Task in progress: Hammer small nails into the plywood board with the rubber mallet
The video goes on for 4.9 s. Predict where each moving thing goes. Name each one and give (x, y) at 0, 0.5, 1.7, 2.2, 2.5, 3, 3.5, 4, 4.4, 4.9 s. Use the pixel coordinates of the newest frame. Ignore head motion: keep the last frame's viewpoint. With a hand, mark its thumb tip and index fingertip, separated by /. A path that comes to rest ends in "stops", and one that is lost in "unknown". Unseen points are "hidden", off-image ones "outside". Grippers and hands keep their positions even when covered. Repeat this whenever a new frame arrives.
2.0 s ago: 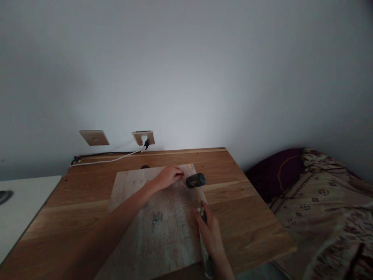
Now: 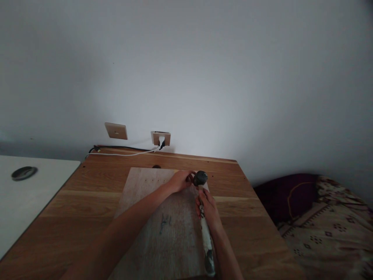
rubber mallet with white handle: (202, 209) (201, 211) hidden (200, 222) (201, 223) (201, 222) (200, 222) (200, 222) (197, 212) (192, 210)
left hand: (189, 184)/(196, 176) (190, 183)/(196, 177) (158, 197)/(161, 196) (162, 201)/(164, 200) (184, 181)/(190, 178) (184, 182)/(187, 181) (183, 182)/(187, 182) (184, 183)/(187, 183) (183, 183)/(188, 177) (181, 182)/(188, 175)

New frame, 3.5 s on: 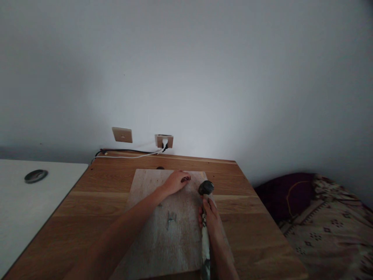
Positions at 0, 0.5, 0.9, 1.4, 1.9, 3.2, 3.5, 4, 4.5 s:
rubber mallet with white handle: (204, 218) (204, 217) (201, 208) (196, 206) (198, 211) (202, 222) (201, 222) (193, 208) (189, 207)
left hand: (186, 181)/(190, 181) (187, 182)/(190, 182) (186, 182)/(191, 177) (184, 182)/(191, 175) (185, 183)/(189, 175) (179, 179)/(183, 183) (181, 182)/(185, 182) (179, 183)/(183, 175) (177, 183)/(183, 177)
right hand: (202, 197)/(202, 208) (202, 198)/(201, 207) (198, 189)/(198, 197) (191, 188)/(191, 191) (194, 193)/(193, 197) (199, 204)/(197, 213) (199, 204)/(197, 212) (190, 189)/(189, 195) (185, 189)/(185, 193)

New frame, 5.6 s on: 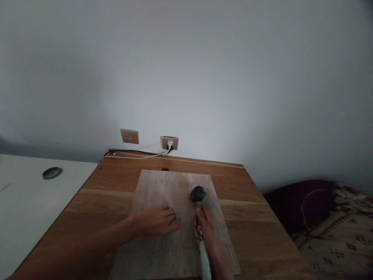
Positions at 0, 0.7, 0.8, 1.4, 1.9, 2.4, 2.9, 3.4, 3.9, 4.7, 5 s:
rubber mallet with white handle: (199, 226) (200, 226) (199, 226) (184, 210) (185, 209) (192, 218) (196, 222) (196, 223) (189, 214) (194, 220) (197, 225)
left hand: (173, 223)/(178, 224) (177, 184)/(181, 184) (178, 184)/(181, 184) (174, 185)/(181, 176) (174, 185)/(181, 175) (174, 188)/(180, 178) (178, 222)/(178, 225) (170, 184)/(175, 182) (171, 184)/(175, 179) (173, 198)/(178, 195) (182, 226)/(180, 228)
right hand: (196, 207)/(194, 213) (196, 206)/(195, 216) (196, 207)/(195, 216) (180, 191)/(180, 197) (181, 189)/(181, 195) (189, 199)/(188, 206) (193, 206)/(192, 215) (193, 206)/(191, 212) (185, 196)/(184, 203) (188, 200)/(188, 207) (193, 206)/(192, 213)

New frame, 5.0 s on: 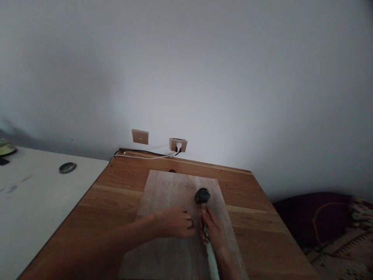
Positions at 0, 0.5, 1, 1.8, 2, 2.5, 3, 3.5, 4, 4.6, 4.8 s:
rubber mallet with white handle: (205, 228) (205, 227) (201, 224) (181, 211) (188, 217) (196, 228) (197, 227) (197, 227) (197, 227) (195, 226) (186, 215)
left hand: (190, 229)/(188, 230) (175, 186)/(179, 184) (173, 184)/(177, 183) (171, 186)/(176, 176) (171, 188)/(176, 179) (183, 241)/(179, 239) (170, 190)/(175, 190) (168, 184)/(172, 185) stops
right hand: (202, 208)/(200, 216) (201, 208)/(199, 214) (196, 204)/(193, 208) (176, 189)/(175, 193) (182, 197)/(181, 200) (193, 209)/(191, 214) (194, 209)/(192, 217) (194, 209)/(191, 216) (193, 210)/(192, 216) (191, 207)/(189, 212) (181, 196)/(179, 200)

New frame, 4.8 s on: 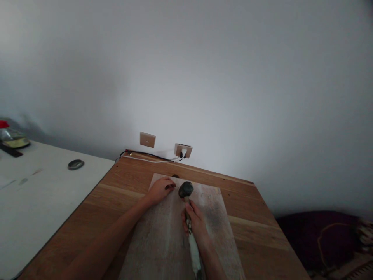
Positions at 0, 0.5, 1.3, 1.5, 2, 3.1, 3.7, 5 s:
rubber mallet with white handle: (189, 222) (178, 214) (178, 214) (185, 220) (194, 232) (199, 232) (198, 232) (174, 213)
left hand: (172, 188)/(175, 188) (168, 190)/(174, 180) (168, 190)/(175, 182) (169, 190)/(175, 182) (188, 244)/(191, 241) (186, 245)/(181, 246) (164, 185)/(168, 184) (164, 189)/(169, 181)
right hand: (185, 202)/(183, 206) (175, 193)/(172, 196) (175, 194)/(174, 200) (182, 201)/(180, 206) (194, 217)/(191, 217) (197, 216)/(192, 221) (197, 216)/(191, 220) (170, 194)/(168, 198)

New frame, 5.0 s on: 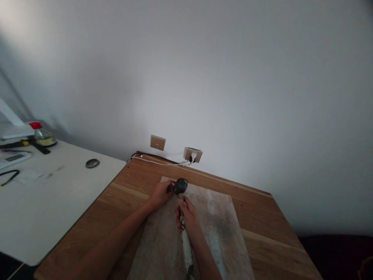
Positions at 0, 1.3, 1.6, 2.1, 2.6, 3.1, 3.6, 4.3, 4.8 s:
rubber mallet with white handle: (182, 219) (200, 231) (199, 230) (209, 246) (297, 265) stops
plywood board: (192, 234) (192, 234) (192, 234) (192, 234) (193, 233) (253, 248) (255, 248) (260, 246) (260, 246)
left hand: (172, 192)/(177, 185) (164, 189)/(166, 181) (162, 196)/(164, 184) (162, 197)/(164, 184) (149, 213)/(163, 186) (207, 228)/(211, 201) (216, 279)/(234, 233) outside/(255, 265) outside/(256, 273)
right hand: (179, 198)/(176, 202) (212, 252)/(207, 237) (204, 238)/(194, 226) (212, 252)/(204, 239) outside/(225, 269) outside outside outside outside

